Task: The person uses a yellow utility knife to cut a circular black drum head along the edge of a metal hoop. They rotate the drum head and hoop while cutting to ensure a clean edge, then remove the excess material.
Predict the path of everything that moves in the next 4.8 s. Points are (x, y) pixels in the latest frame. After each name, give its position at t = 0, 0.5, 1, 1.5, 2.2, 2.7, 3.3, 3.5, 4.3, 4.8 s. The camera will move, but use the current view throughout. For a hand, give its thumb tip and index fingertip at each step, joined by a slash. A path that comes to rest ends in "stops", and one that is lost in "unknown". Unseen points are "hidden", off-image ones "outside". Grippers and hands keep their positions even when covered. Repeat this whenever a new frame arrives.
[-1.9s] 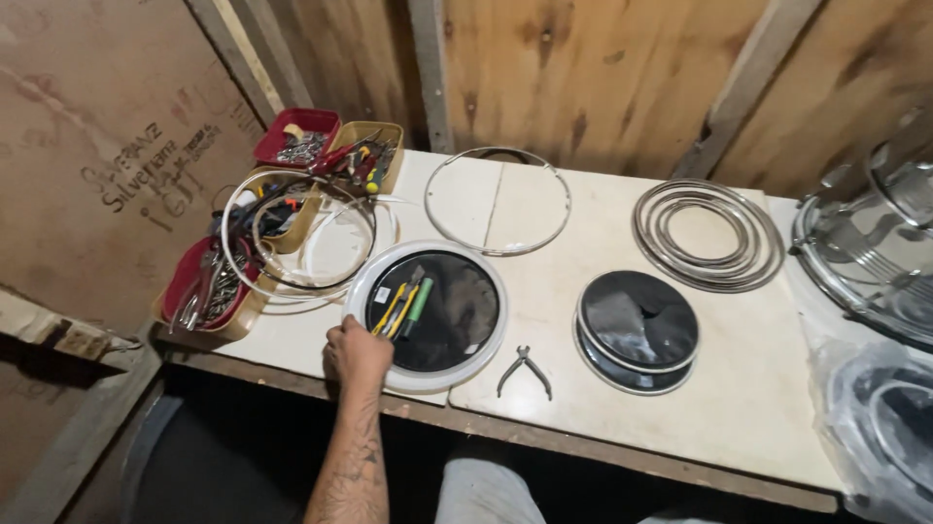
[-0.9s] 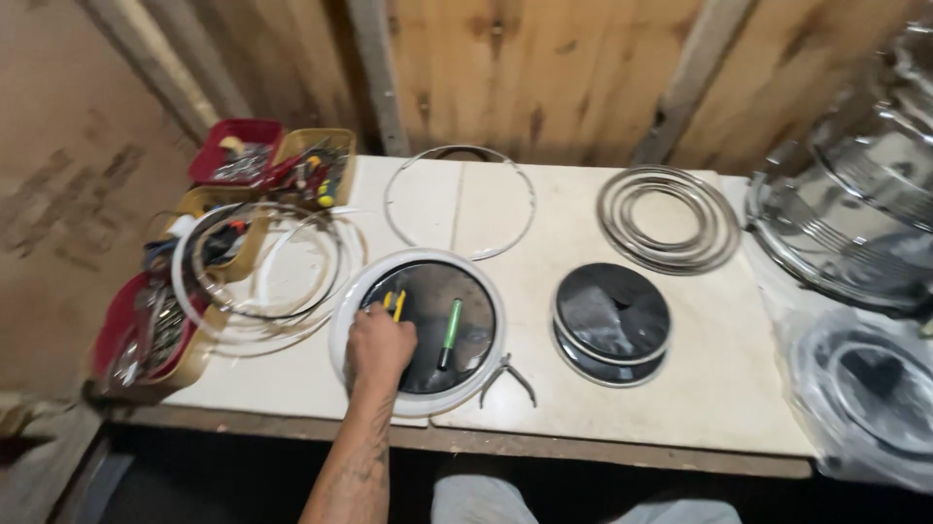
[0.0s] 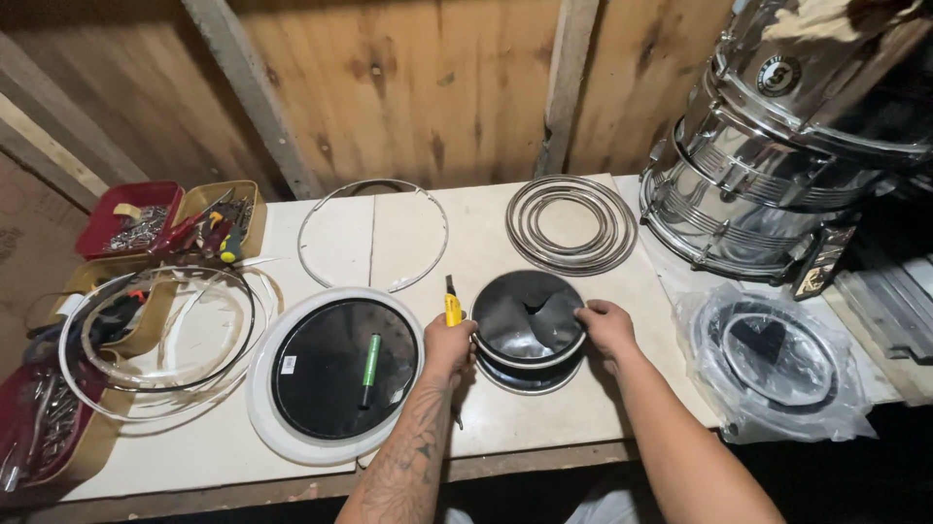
yellow utility knife: (452, 306) (519, 368) (584, 451) (589, 467) (596, 441) (534, 455) (565, 437) (566, 431) (543, 419) (507, 388)
torn black drum head with metal hoop: (528, 316) (572, 298) (588, 309) (582, 306) (608, 302) (636, 269) (593, 362) (597, 368) (596, 392) (576, 413)
left hand: (473, 325)/(466, 318) (496, 368)/(497, 354) (556, 424)/(554, 400) (558, 421)/(577, 426) (577, 427)/(566, 389) (512, 423)/(508, 397) (536, 384)/(548, 348) (528, 380)/(547, 346) (530, 379)/(537, 349) (526, 372)/(514, 340)
right hand: (573, 309)/(584, 304) (625, 293)/(616, 293) (657, 305)/(630, 301) (654, 310)/(625, 306) (667, 313)/(639, 321) (707, 283)/(682, 303) (617, 350)/(617, 342) (619, 361)/(612, 345) (613, 372)/(606, 357) (600, 359)/(588, 350)

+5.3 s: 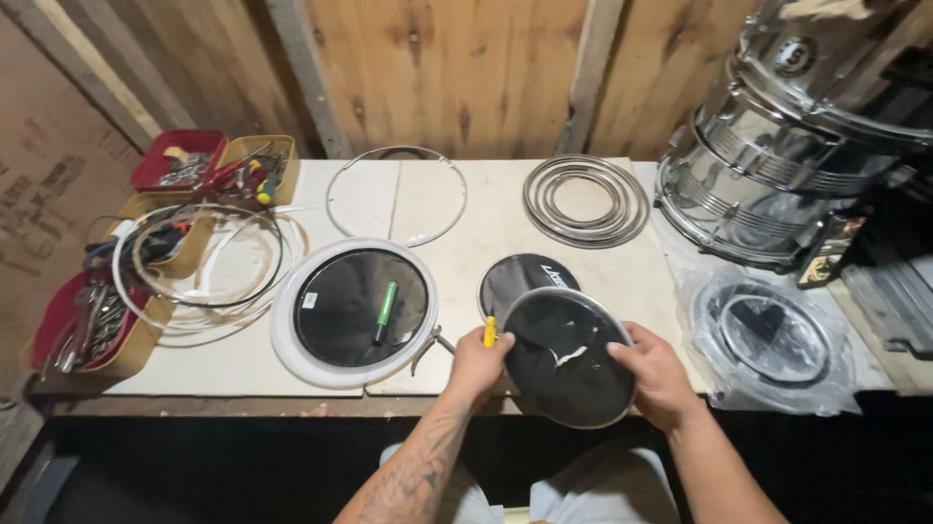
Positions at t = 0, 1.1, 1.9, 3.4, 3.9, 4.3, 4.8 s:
yellow utility knife: (490, 333) (523, 328) (544, 331) (524, 322) (500, 341) (439, 301) (427, 283)
torn black drum head with metal hoop: (567, 358) (561, 358) (573, 365) (564, 363) (555, 362) (554, 366) (546, 366)
left hand: (510, 334)/(498, 335) (507, 349)/(523, 318) (541, 348)/(537, 324) (529, 336)/(518, 320) (483, 348)/(489, 333) (503, 323)/(503, 324) (495, 312)/(486, 324)
right hand: (610, 348)/(602, 332) (583, 339)/(577, 320) (573, 343)/(573, 326) (562, 336)/(562, 319) (561, 337)/(558, 321) (556, 339)/(556, 322) (549, 345)/(548, 329)

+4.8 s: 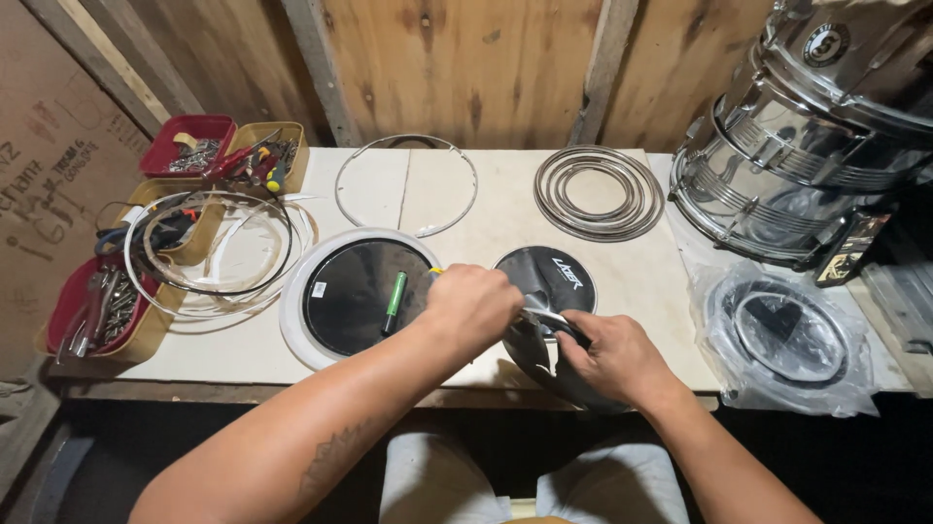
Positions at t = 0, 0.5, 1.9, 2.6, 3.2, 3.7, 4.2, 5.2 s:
yellow utility knife: (437, 271) (485, 319) (520, 308) (471, 306) (471, 320) (466, 326) (472, 315) (461, 313)
torn black drum head with metal hoop: (557, 357) (558, 359) (547, 334) (540, 328) (523, 328) (523, 326) (524, 326) (549, 314)
left hand: (506, 301)/(496, 313) (468, 331)/(471, 321) (502, 306)/(507, 305) (466, 325)/(474, 307) (462, 338)/(465, 318) (458, 345)/(457, 319) (459, 333)/(467, 312) (451, 330)/(460, 304)
right hand: (561, 336)/(559, 320) (566, 340)/(564, 321) (553, 323)/(566, 317) (544, 315)/(566, 317) (528, 317)/(551, 318) (532, 312)/(522, 293) (529, 305)/(540, 307) (554, 286)/(568, 290)

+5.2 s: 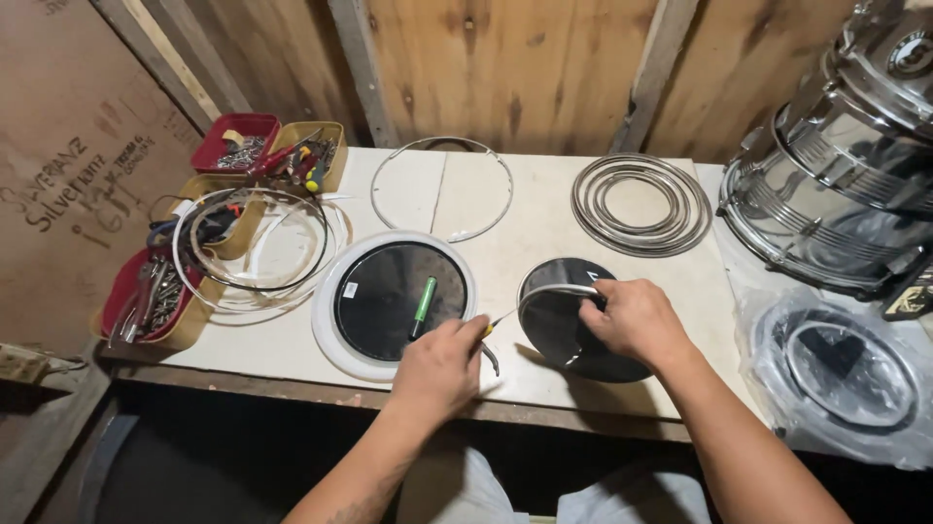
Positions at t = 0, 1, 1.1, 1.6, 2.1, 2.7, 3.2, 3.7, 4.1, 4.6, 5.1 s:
yellow utility knife: (488, 329) (520, 303) (515, 307) (490, 330) (521, 304) (511, 301) (507, 315) (525, 320) (540, 325) (528, 331) (515, 336)
torn black drum head with metal hoop: (580, 335) (580, 334) (576, 335) (585, 339) (583, 336) (584, 332) (583, 338) (588, 349) (602, 357) (588, 354) (594, 358)
left hand: (477, 346)/(488, 320) (503, 323)/(516, 305) (501, 325)/(512, 307) (474, 348)/(491, 322) (509, 314)/(522, 301) (498, 324)/(504, 313) (498, 333)/(508, 313) (526, 348)/(542, 325) (536, 347)/(554, 324) (516, 357)/(528, 343) (501, 361)/(507, 339)
right hand: (587, 306)/(602, 311) (577, 304)/(595, 312) (573, 307)/(591, 313) (592, 307)/(609, 311) (591, 312)/(608, 316) (589, 310)/(609, 315) (593, 314)/(612, 317) (585, 338)/(600, 320) (594, 331)/(612, 335) (578, 333)/(596, 336) (582, 327)/(573, 310)

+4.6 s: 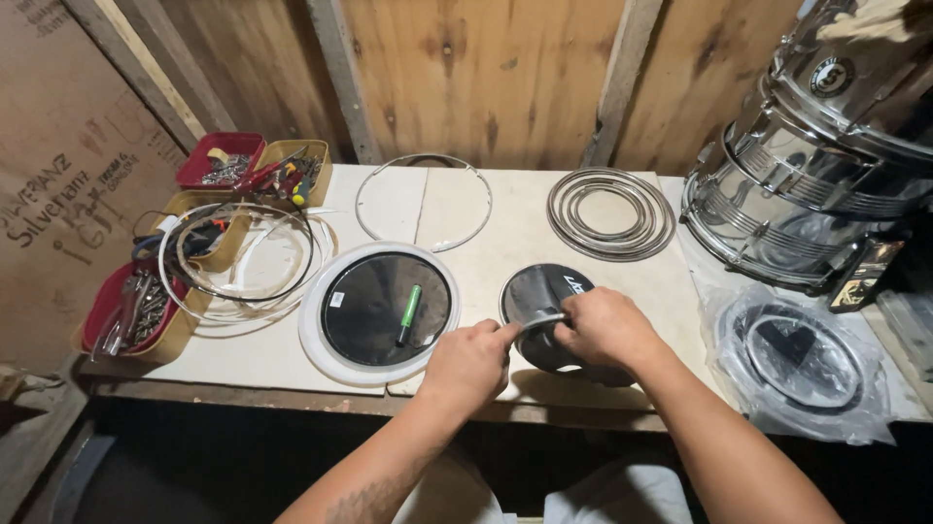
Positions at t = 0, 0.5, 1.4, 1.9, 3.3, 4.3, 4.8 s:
yellow utility knife: (512, 327) (500, 331) (509, 336) (510, 349) (511, 360) (486, 345) (508, 314)
left hand: (501, 353)/(512, 339) (487, 356)/(492, 335) (527, 348)/(516, 329) (529, 362)/(515, 343) (530, 370)/(517, 354) (488, 362)/(486, 329) (490, 348)/(505, 316)
right hand: (558, 328)/(575, 331) (562, 322)/(552, 308) (547, 332)/(541, 298) (546, 339)/(544, 308) (549, 313)/(540, 293) (508, 366)/(542, 329) (507, 358)/(540, 328)

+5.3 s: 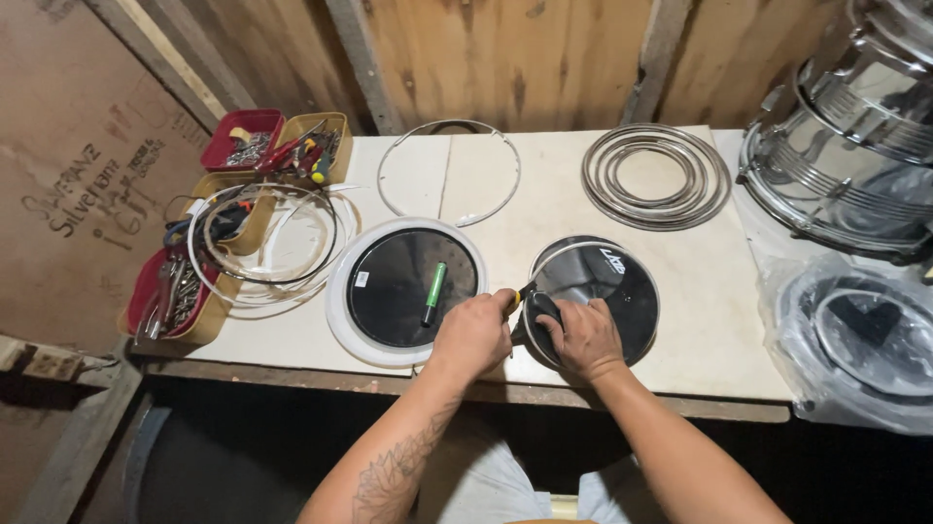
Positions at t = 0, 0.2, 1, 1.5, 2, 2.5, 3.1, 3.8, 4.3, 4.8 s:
yellow utility knife: (518, 297) (507, 304) (504, 316) (504, 336) (515, 333) (519, 322) (527, 324) (506, 338) stops
torn black drum head with metal hoop: (590, 309) (585, 308) (580, 314) (580, 316) (592, 320) (589, 336) stops
left hand: (500, 324)/(511, 302) (498, 322)/(505, 304) (497, 327)/(502, 318) (501, 347)/(503, 335) (510, 345)/(509, 327) (508, 344)/(514, 323) (515, 353)/(520, 324) (501, 352)/(501, 332) (499, 336)/(508, 326) (502, 341)/(505, 328)
right hand: (536, 320)/(554, 306) (536, 316)/(550, 306) (537, 316)/(549, 311) (536, 315)/(549, 311) (551, 303)/(563, 303) (546, 303)/(572, 272) (567, 328)/(566, 303) (544, 320)/(563, 309) (548, 321)/(568, 323) (547, 317)/(568, 324)

